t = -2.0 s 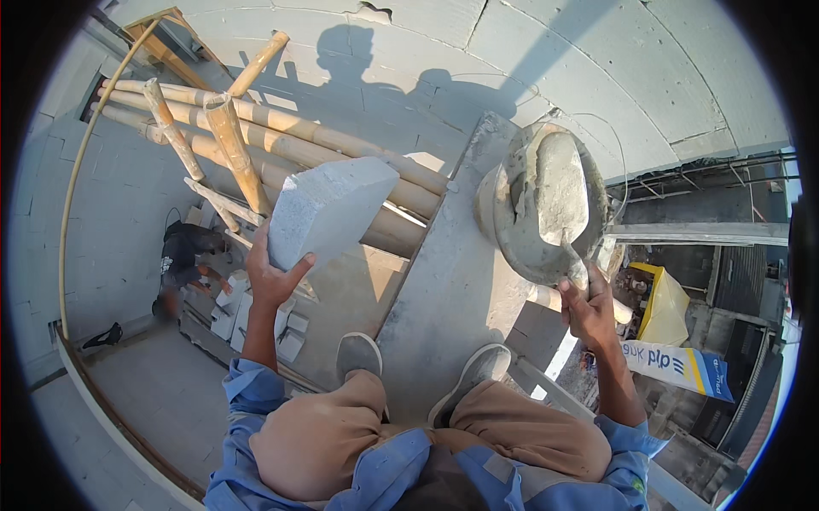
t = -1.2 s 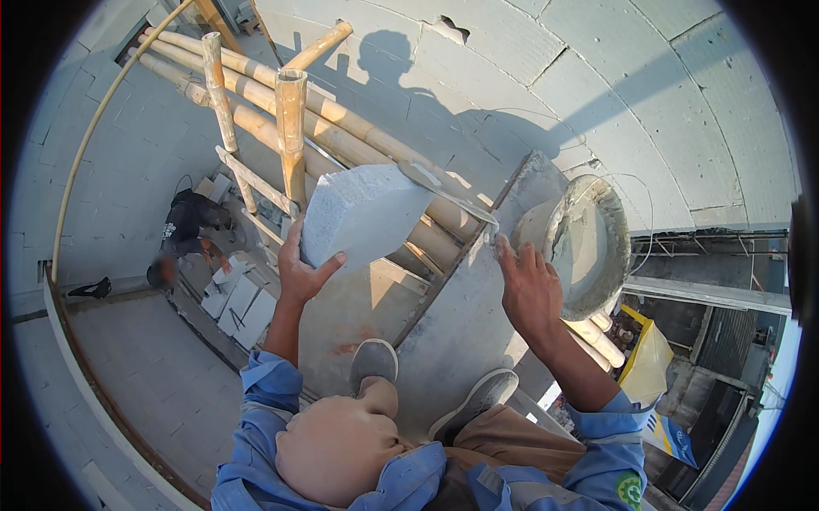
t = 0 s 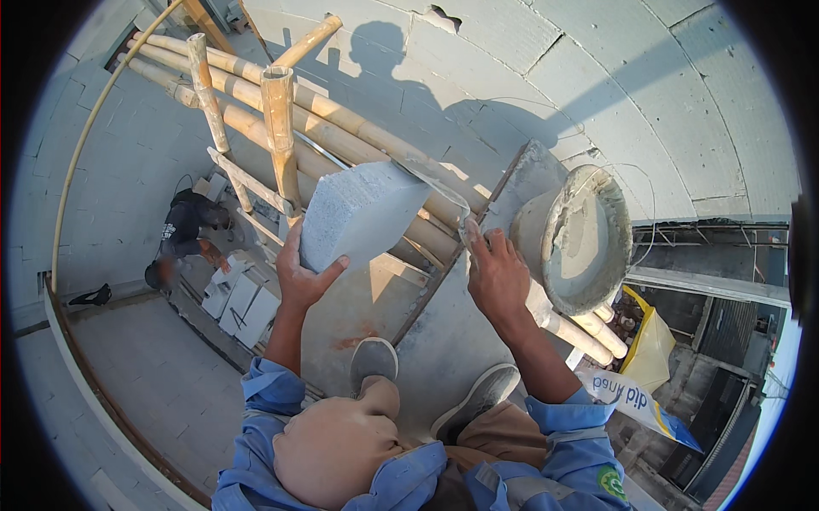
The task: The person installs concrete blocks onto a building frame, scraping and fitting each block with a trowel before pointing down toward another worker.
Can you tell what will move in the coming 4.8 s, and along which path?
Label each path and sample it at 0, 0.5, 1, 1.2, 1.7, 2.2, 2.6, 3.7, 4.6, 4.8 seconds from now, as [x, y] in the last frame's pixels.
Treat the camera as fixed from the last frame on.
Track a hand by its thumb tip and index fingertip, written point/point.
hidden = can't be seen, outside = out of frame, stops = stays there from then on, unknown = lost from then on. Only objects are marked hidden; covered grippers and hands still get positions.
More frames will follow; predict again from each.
light gray concrete block: [360, 212] [359, 216] [359, 214] [360, 213] [355, 216] [357, 215] [360, 215] [364, 215] [389, 208] [531, 217]
trowel with wooden handle: [453, 199] [446, 221] [460, 238] [472, 205] [455, 227] [477, 221] [450, 207] [608, 235] [594, 305] [594, 305]
left hand: [344, 261]/[307, 218] [345, 260]/[308, 217] [343, 259]/[305, 218] [340, 260]/[305, 217] [333, 263]/[300, 221] [331, 263]/[297, 221] [338, 263]/[303, 220] [343, 261]/[307, 219] [288, 247]/[301, 208] [337, 204]/[361, 152]
right hand: [480, 263]/[470, 225] [476, 278]/[464, 240] [484, 301]/[475, 259] [486, 277]/[484, 231] [483, 290]/[473, 248] [491, 282]/[488, 245] [469, 272]/[463, 229] [606, 306]/[618, 262] [481, 351]/[489, 331] [511, 335]/[543, 339]

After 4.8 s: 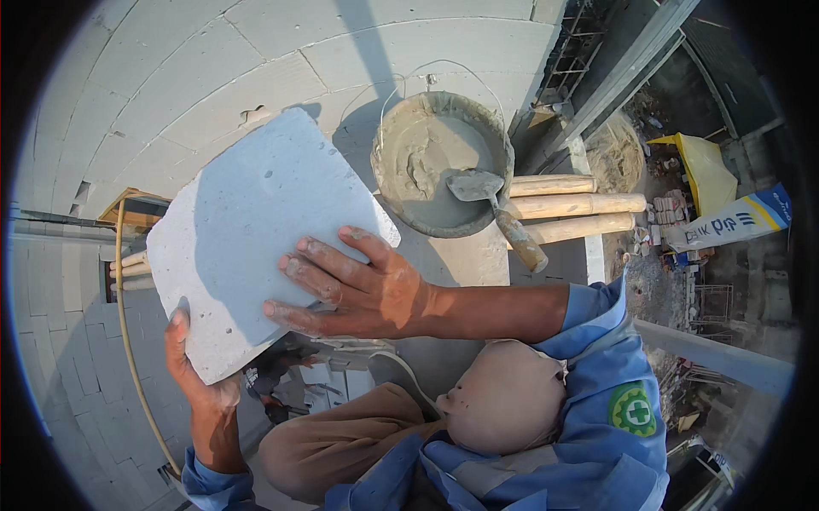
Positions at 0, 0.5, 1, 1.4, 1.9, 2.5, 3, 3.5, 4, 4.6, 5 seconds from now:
light gray concrete block: [266, 236] [637, 122] [640, 172] [621, 151] [613, 137] [599, 126] [594, 130] stops
left hand: [174, 311]/[197, 278] [206, 70]/[315, 73] [369, 269]/[349, 259] [421, 291]/[375, 269] [420, 303]/[399, 277] [419, 308]/[416, 291] stops
right hand: [310, 308]/[276, 306] [634, 214]/[699, 174] [640, 187]/[664, 194] [624, 161]/[646, 164] [617, 138]/[637, 142] [601, 134]/[622, 138] [598, 137]/[618, 139] [597, 136]/[618, 136] [596, 140]/[620, 125] [595, 140]/[615, 119] [594, 140]/[616, 119]

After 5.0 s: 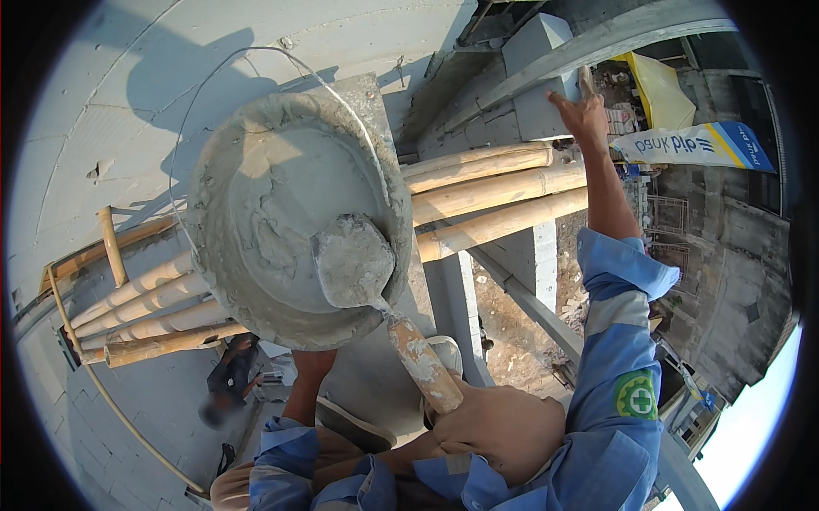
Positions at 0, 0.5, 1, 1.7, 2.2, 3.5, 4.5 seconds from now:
right hand: [549, 94]/[582, 66] [548, 95]/[583, 68] [549, 90]/[585, 67] [547, 94]/[583, 71] [541, 93]/[581, 87] [545, 95]/[584, 72] [546, 95]/[587, 72]

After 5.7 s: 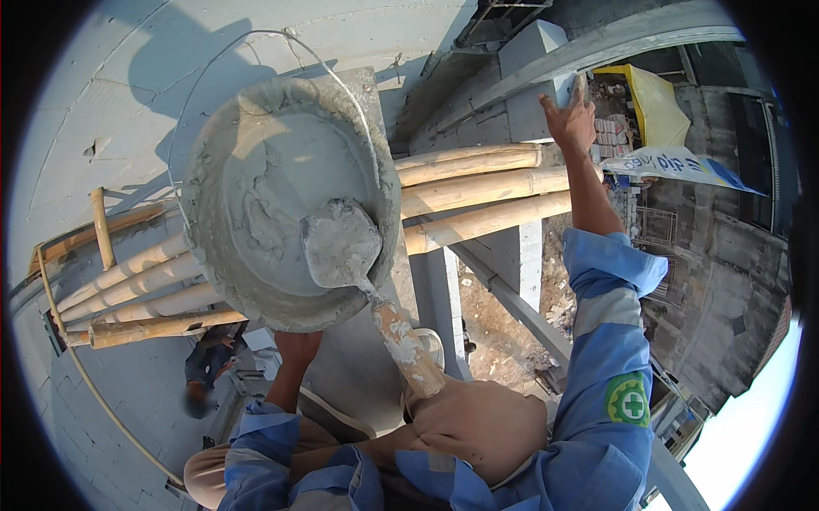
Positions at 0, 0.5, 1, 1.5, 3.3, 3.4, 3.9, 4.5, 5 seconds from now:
light gray concrete block: hidden [538, 78] [536, 78] [539, 81] [530, 61] [533, 62] [548, 72] [543, 71] [545, 79]
left hand: [321, 320]/[310, 303] [323, 320]/[312, 303] [321, 320]/[310, 303] [323, 319]/[310, 303] [307, 318]/[280, 298] [304, 316]/[277, 296] [298, 314]/[271, 292] [303, 320]/[286, 299] [318, 316]/[299, 299]

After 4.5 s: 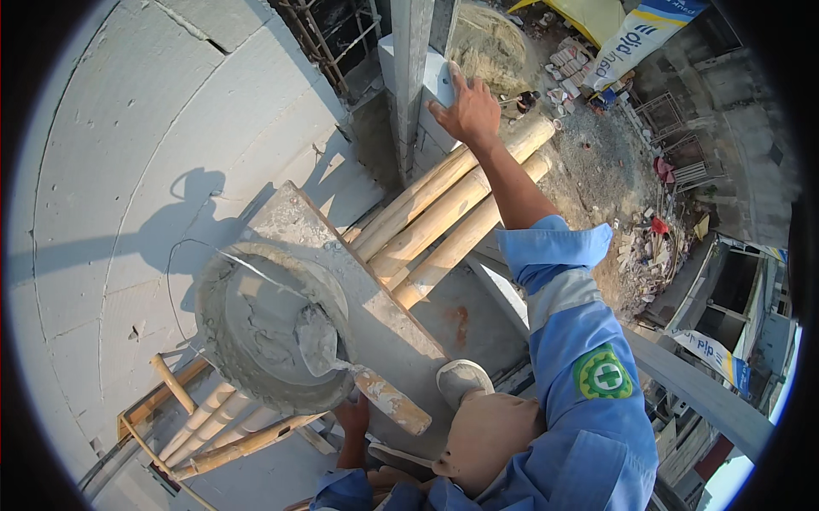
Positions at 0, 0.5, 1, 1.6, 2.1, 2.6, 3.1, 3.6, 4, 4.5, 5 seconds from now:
light gray concrete block: [420, 77] [423, 84] [424, 88] [429, 99] stops
left hand: [366, 391]/[345, 380] [371, 385]/[351, 378] [372, 380]/[329, 379] [372, 377]/[324, 379] [323, 455]/[294, 435] [378, 452]/[366, 453] [386, 444]/[382, 450] [369, 434]/[362, 441] [379, 442]/[376, 454] [374, 434]/[370, 445] [382, 430]/[379, 438]
right hand: [433, 106]/[455, 66] [433, 108]/[465, 65] [446, 122]/[466, 73] [453, 136]/[470, 86] [485, 264]/[502, 231] [489, 280]/[491, 252] [491, 272]/[488, 241] [492, 286]/[489, 259] [487, 277]/[485, 250] [487, 284]/[484, 255] [485, 289]/[480, 262]

